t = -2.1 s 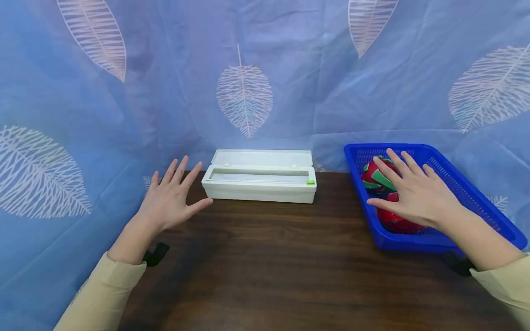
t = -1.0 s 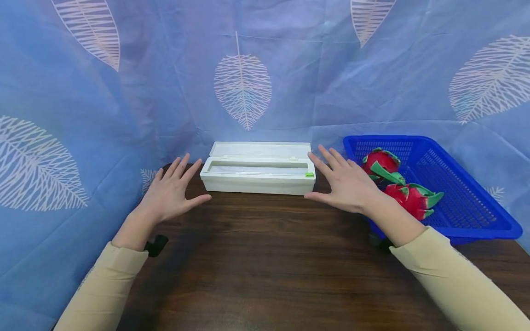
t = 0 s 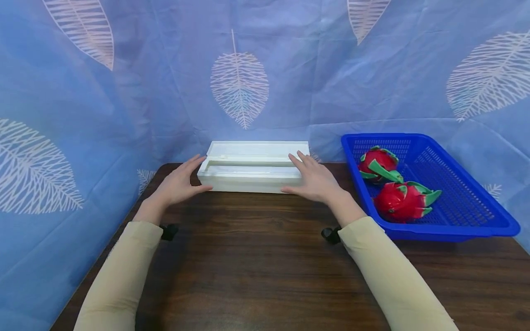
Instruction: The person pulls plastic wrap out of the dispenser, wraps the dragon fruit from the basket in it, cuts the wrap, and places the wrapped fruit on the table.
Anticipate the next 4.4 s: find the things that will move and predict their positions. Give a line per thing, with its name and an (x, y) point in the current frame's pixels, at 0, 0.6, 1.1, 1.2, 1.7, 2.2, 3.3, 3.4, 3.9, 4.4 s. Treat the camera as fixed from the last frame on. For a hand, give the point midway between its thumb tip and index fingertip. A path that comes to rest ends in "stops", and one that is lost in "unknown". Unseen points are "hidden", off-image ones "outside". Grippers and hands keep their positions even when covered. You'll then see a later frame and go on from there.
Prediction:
clear plastic wrap sheet: (254, 171) (254, 171) (254, 171) (254, 171) (257, 171) (258, 169) (256, 165) (256, 165) (257, 164) (256, 159)
left hand: (215, 172) (224, 167) (224, 167) (225, 167) (225, 168) (223, 167) (223, 160) (222, 160) (221, 155) (218, 148)
right hand: (292, 171) (300, 173) (300, 172) (301, 172) (302, 170) (303, 169) (302, 160) (302, 162) (304, 153) (305, 143)

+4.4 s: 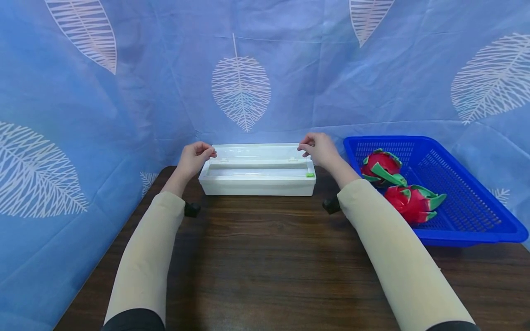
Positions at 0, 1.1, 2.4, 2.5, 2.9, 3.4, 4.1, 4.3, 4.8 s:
clear plastic wrap sheet: (258, 162) (256, 151) (255, 135) (255, 134) (255, 131) (255, 126) (254, 119) (254, 117) (255, 114)
left hand: (220, 151) (211, 129) (202, 100) (201, 98) (200, 89) (196, 79) (191, 65) (189, 62) (187, 56)
right hand: (306, 146) (309, 123) (315, 94) (315, 92) (319, 84) (320, 73) (323, 59) (324, 55) (327, 48)

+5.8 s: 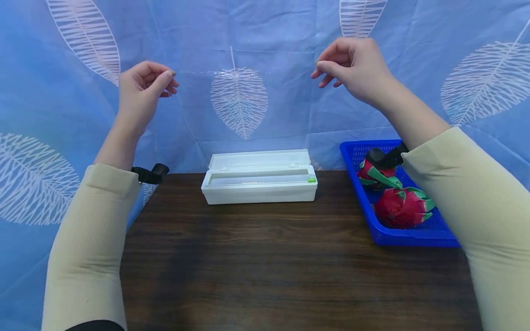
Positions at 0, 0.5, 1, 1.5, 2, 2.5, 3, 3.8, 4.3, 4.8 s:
clear plastic wrap sheet: (252, 126) (250, 141) (251, 156) (250, 184) (250, 208) (253, 226) (256, 236) (258, 244) (259, 249) (260, 250)
left hand: (179, 73) (174, 101) (180, 135) (183, 166) (175, 194) (184, 234) (195, 258) (198, 293) (202, 307) (202, 302)
right hand: (323, 65) (326, 92) (329, 130) (326, 170) (316, 209) (320, 239) (319, 262) (320, 296) (324, 309) (331, 316)

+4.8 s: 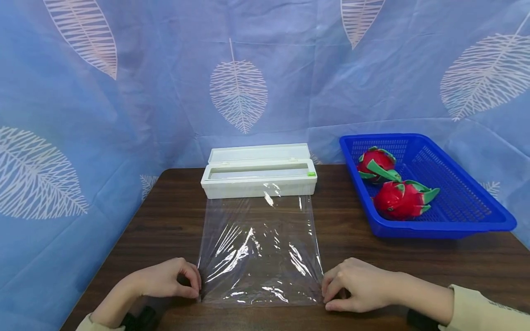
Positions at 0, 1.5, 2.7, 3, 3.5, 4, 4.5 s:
left hand: (203, 296) (219, 241) (219, 241) unknown
right hand: (332, 308) (361, 207) (409, 186) (403, 191) (399, 197) stops

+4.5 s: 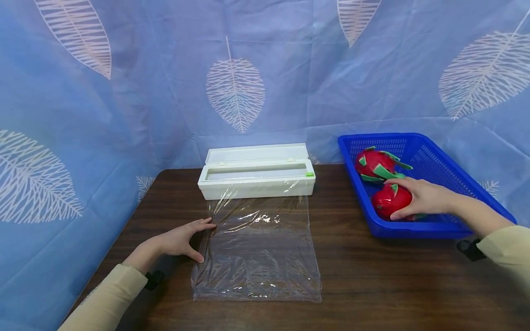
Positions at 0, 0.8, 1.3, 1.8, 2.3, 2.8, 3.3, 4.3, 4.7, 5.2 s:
red dragon fruit with green tips: (398, 201) (397, 202) (401, 192) (402, 176) (363, 159) (303, 172) (265, 193) (241, 225) (240, 226) (245, 226)
right hand: (395, 198) (394, 199) (399, 189) (399, 173) (361, 157) (302, 171) (266, 193) (240, 223) (237, 222) (253, 213)

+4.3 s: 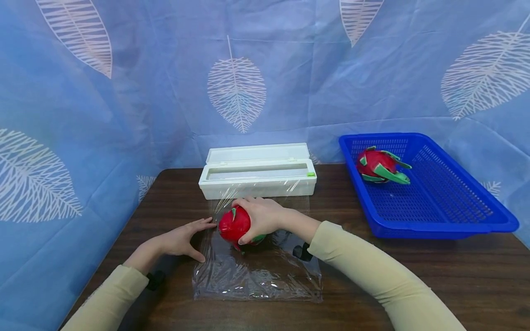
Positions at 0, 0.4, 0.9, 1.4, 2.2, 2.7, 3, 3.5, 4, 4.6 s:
clear plastic wrap sheet: (258, 246) (258, 246) (258, 246) (258, 246) (258, 246) (258, 246) (258, 246) (256, 246) (257, 240) (252, 225)
right hand: (241, 223) (238, 222) (254, 213) (298, 226) (319, 299) (322, 301) (323, 295) (317, 277) (319, 263) (309, 220)

